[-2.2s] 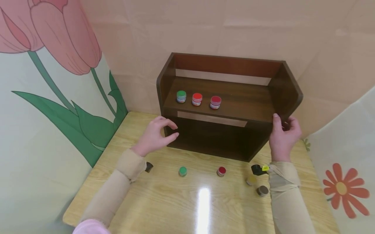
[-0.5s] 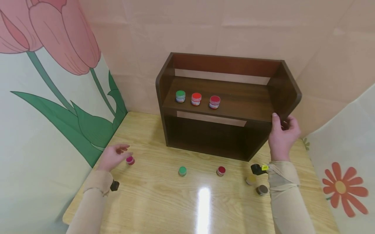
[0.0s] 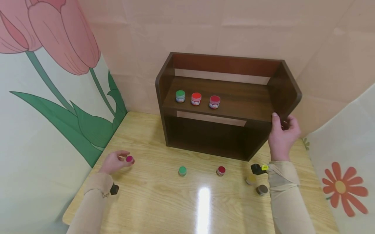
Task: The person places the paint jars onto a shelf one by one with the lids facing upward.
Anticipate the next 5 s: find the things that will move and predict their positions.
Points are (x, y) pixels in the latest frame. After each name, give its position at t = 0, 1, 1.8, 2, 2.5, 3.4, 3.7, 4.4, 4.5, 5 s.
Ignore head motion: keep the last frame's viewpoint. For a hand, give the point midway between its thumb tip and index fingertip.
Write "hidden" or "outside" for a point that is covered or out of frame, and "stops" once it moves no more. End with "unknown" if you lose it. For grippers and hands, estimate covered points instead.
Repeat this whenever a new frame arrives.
paint jar with magenta lid: (130, 160) (130, 159) (133, 151) (134, 149) (136, 147) (153, 140) (162, 138) (183, 138) (186, 138) (198, 134)
left hand: (141, 158) (142, 160) (145, 151) (147, 149) (149, 148) (165, 142) (175, 140) (195, 141) (198, 142) (210, 136)

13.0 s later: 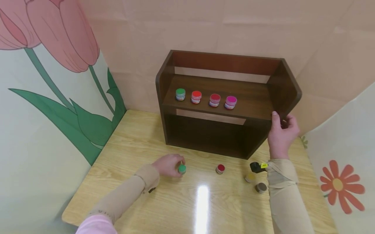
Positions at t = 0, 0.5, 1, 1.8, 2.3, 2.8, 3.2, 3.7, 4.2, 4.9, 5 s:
paint jar with light green lid: (182, 169) (182, 169) (182, 168) (182, 159) (183, 155) (188, 153) (194, 153) (201, 150) (207, 147) (215, 140) (217, 139)
left hand: (193, 170) (193, 169) (194, 170) (194, 160) (195, 157) (200, 156) (204, 156) (211, 153) (217, 150) (226, 143) (227, 142)

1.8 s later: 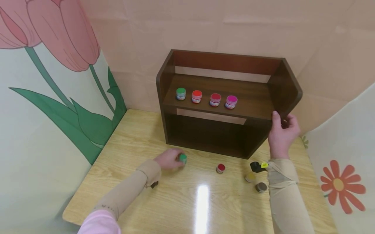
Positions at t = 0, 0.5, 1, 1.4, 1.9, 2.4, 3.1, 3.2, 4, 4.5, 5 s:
paint jar with light green lid: (183, 159) (183, 154) (188, 153) (194, 152) (202, 149) (207, 146) (216, 139) (217, 138) (234, 131) (242, 120) (247, 110)
left hand: (194, 160) (196, 156) (200, 156) (204, 155) (212, 153) (217, 150) (226, 142) (227, 141) (244, 134) (253, 123) (257, 114)

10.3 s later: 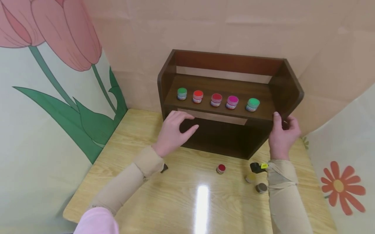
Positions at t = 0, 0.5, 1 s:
left hand: (205, 122) (173, 101) (175, 95)

